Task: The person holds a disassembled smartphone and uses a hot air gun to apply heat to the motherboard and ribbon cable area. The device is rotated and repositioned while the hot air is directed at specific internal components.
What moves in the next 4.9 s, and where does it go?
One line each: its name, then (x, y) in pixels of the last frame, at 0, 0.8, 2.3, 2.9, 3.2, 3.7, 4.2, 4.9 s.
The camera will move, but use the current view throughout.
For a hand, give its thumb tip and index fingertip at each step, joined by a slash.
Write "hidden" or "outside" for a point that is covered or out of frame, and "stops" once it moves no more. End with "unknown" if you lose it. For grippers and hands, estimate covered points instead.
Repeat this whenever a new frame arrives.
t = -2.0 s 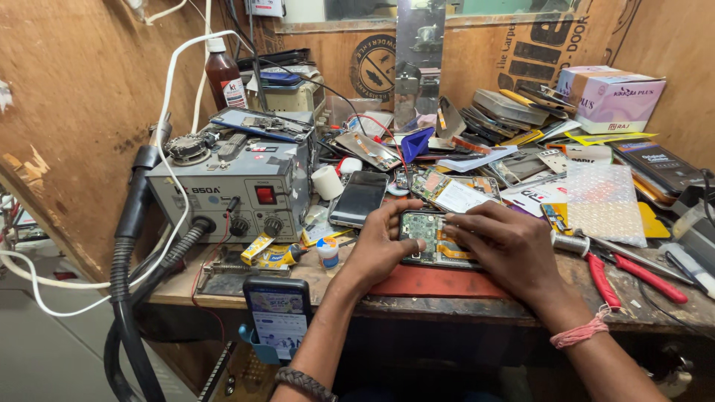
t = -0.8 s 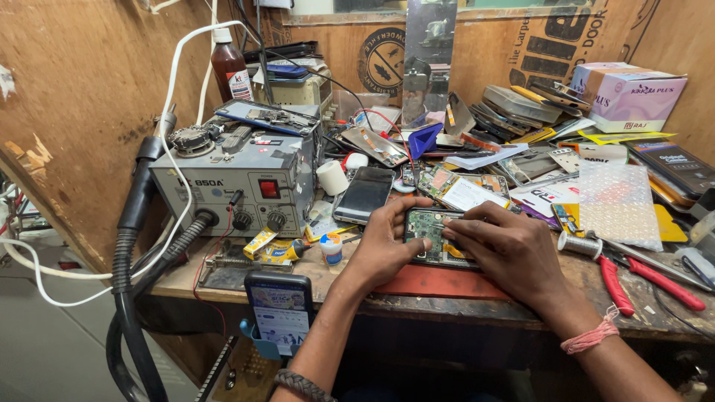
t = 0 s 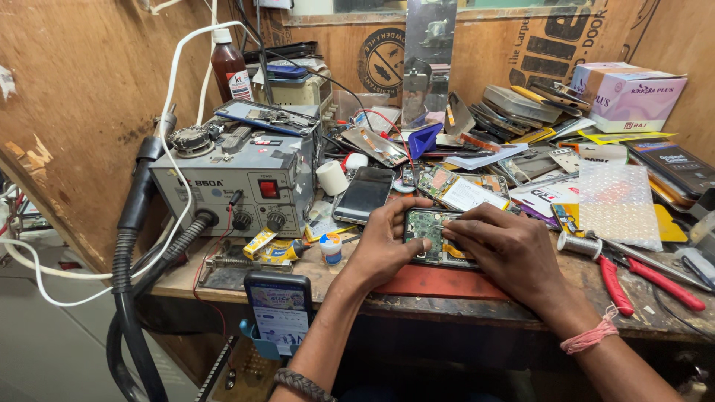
right hand: (449, 238)/(450, 227) (459, 233)/(460, 218) (461, 252)/(457, 236) (461, 253)/(457, 239) (461, 252)/(457, 238) (460, 251)/(457, 240) (458, 250)/(456, 238) (468, 241)/(467, 223)

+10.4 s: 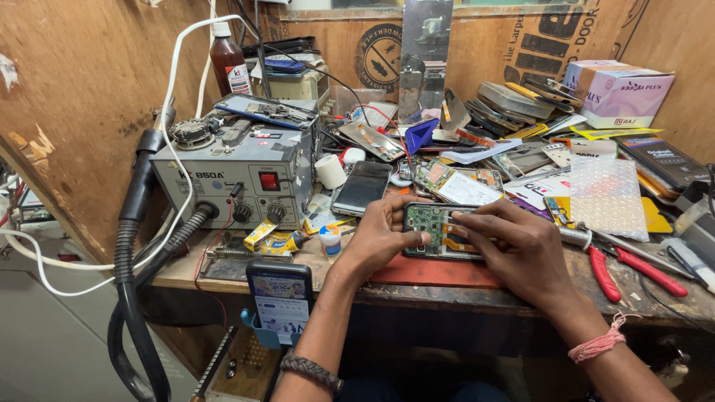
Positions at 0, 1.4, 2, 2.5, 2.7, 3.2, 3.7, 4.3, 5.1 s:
right hand: (462, 232)/(456, 214) (466, 231)/(459, 213) (463, 235)/(452, 218) (464, 235)/(453, 219) (469, 229)/(461, 209) (460, 244)/(451, 229) (460, 242)/(456, 233) (464, 238)/(459, 229) (459, 240)/(452, 228)

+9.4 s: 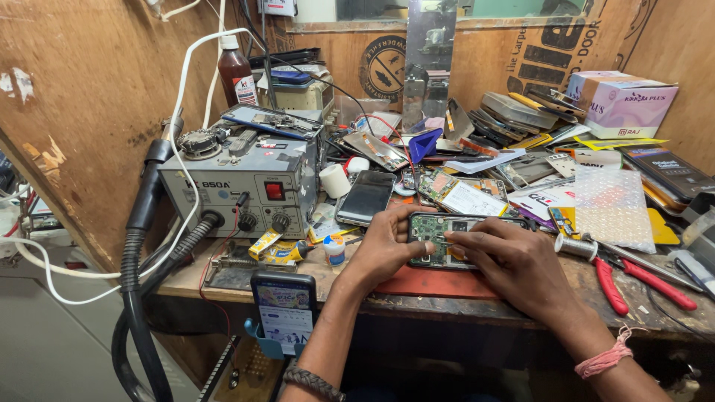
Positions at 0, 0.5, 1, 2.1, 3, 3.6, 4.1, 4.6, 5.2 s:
right hand: (463, 251)/(450, 234) (475, 232)/(469, 214) (458, 252)/(449, 232) (462, 250)/(448, 231) (459, 249)/(448, 233) (461, 244)/(453, 223) (460, 245)/(454, 227) (465, 246)/(452, 227) (456, 252)/(451, 235)

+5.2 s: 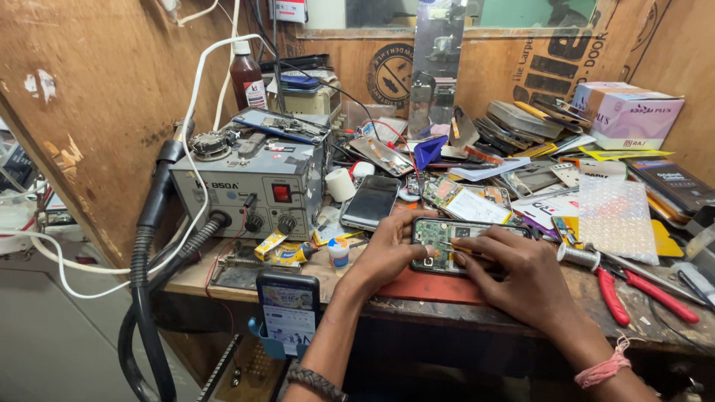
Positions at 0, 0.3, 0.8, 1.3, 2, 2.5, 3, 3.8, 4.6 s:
right hand: (461, 258)/(457, 242) (467, 263)/(460, 250) (467, 264)/(463, 257) (467, 261)/(463, 254) stops

